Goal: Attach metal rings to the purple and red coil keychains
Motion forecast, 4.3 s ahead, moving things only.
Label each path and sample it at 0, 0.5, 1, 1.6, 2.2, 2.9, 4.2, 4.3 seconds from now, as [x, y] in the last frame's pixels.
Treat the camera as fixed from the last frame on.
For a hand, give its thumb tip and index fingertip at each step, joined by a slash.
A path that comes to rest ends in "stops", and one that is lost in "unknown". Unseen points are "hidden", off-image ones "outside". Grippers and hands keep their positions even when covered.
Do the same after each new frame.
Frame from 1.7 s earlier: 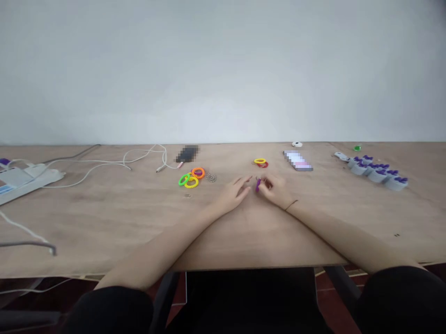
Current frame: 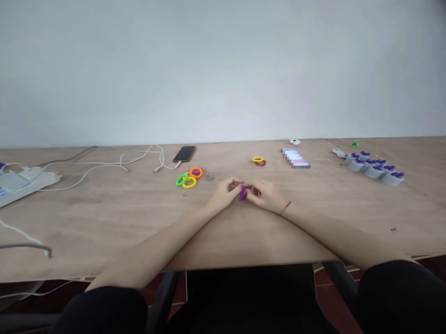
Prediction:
left hand: [244, 185]/[245, 186] [245, 187]/[248, 187] [247, 188]/[247, 186] [242, 190]/[245, 185] [242, 189]/[241, 189] [246, 190]/[244, 195] stops
right hand: [248, 191]/[245, 190] [249, 191]/[245, 189] [252, 190]/[246, 189] [249, 192]/[244, 190] [248, 192]/[248, 193] [249, 179]/[243, 191] [245, 188]/[247, 189] [245, 187]/[246, 184]

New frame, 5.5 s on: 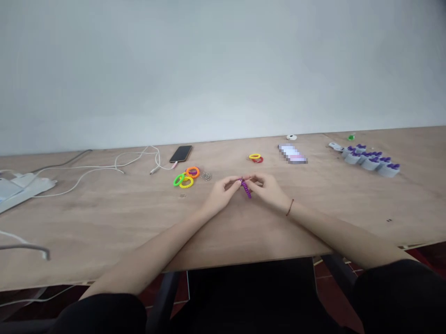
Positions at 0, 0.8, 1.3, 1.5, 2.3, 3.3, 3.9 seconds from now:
left hand: [242, 183]/[244, 179] [244, 188]/[244, 186] [245, 191]/[246, 187] [247, 190]/[246, 181] [247, 192]/[249, 184] [247, 191]/[246, 185] [241, 180]/[243, 175]
right hand: [246, 182]/[243, 183] [249, 185]/[245, 190] [246, 184]/[251, 189] [245, 182]/[249, 190] [249, 187]/[249, 193] [250, 187]/[244, 187] [251, 180]/[248, 180]

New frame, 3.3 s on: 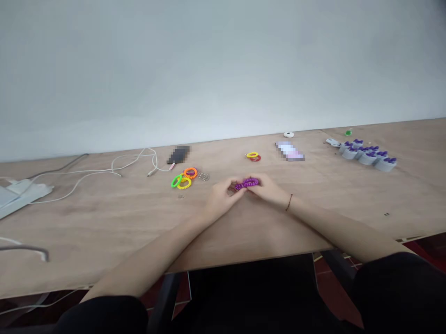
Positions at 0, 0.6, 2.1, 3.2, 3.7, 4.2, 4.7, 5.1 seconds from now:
purple coil keychain: [247, 184] [246, 183] [178, 167] hidden [184, 172] [180, 172] stops
red coil keychain: [255, 158] [255, 158] [255, 158] [255, 158] [255, 158] [255, 160] [255, 164] [252, 175]
left hand: [245, 190]/[243, 184] [238, 179]/[240, 175] [177, 163]/[177, 163] [187, 171]/[193, 166] [189, 168]/[190, 163] [227, 183]/[226, 184] [234, 191]/[237, 191] [240, 189]/[247, 184]
right hand: [247, 187]/[241, 186] [248, 179]/[245, 179] [233, 180]/[230, 179] [198, 180]/[194, 174] [203, 188]/[198, 174] [260, 165]/[254, 159] [260, 169]/[259, 170] [260, 178]/[256, 178]

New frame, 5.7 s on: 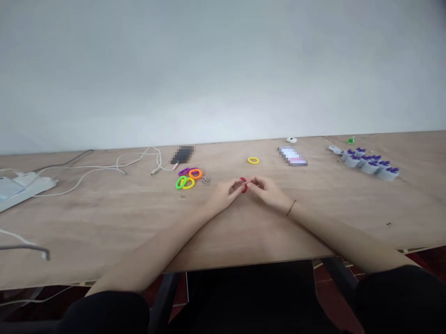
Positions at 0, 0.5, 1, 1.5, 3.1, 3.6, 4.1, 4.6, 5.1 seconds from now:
red coil keychain: [244, 185] [245, 184] [244, 190] hidden [254, 196] [254, 194] [254, 193] [251, 193] [253, 189]
left hand: [244, 188]/[246, 185] [244, 187]/[247, 183] [243, 186]/[247, 186] [250, 189]/[251, 185] [246, 188]/[245, 195] [244, 192]/[242, 197] [244, 197]/[243, 201] [243, 195]/[242, 198] [242, 191]/[242, 193]
right hand: [248, 184]/[245, 187] [250, 189]/[244, 190] [248, 192]/[245, 192] [251, 192]/[247, 191] unknown

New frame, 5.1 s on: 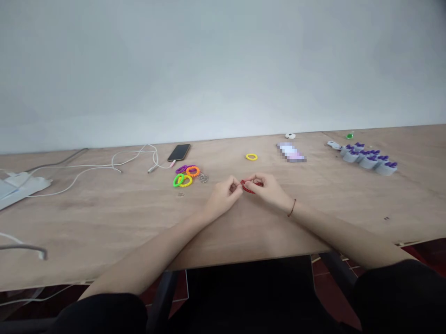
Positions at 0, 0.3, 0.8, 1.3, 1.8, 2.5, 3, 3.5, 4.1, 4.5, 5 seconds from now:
left hand: [240, 188]/[240, 191] [240, 188]/[239, 191] [239, 188]/[238, 190] [241, 186]/[239, 190] [241, 189]/[240, 191] [241, 190]/[241, 191] [241, 186]/[239, 191] [242, 184]/[244, 179] [243, 185]/[246, 180] [242, 189]/[245, 186] [241, 188]/[242, 186]
right hand: [246, 185]/[244, 186] [246, 185]/[242, 185] [248, 186]/[240, 184] [246, 185]/[240, 184] [248, 188]/[248, 192] [249, 188]/[251, 195] [250, 189]/[250, 194] [248, 185]/[248, 193] [251, 184]/[242, 187] [249, 185]/[246, 190] [245, 184]/[248, 191]

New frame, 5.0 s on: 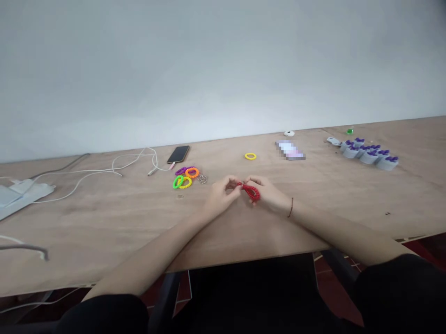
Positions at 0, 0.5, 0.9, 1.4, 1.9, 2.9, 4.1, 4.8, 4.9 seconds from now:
red coil keychain: [252, 192] [250, 194] [249, 193] [252, 182] [251, 182] [238, 185] hidden hidden hidden
small metal ring: hidden hidden hidden hidden hidden hidden [244, 190] [205, 176] hidden
left hand: [240, 188]/[241, 185] [243, 190]/[243, 188] [242, 193]/[239, 191] [248, 194]/[245, 187] [245, 189]/[244, 182] [235, 176]/[244, 181] [54, 272]/[69, 280] [183, 204]/[182, 206] [191, 190]/[187, 196]
right hand: [243, 184]/[246, 190] [245, 190]/[244, 192] [249, 191]/[251, 197] [250, 182]/[250, 189] [248, 187]/[243, 184] [247, 182]/[245, 182] [246, 188]/[247, 192] [206, 177]/[204, 177] [203, 175]/[202, 176]

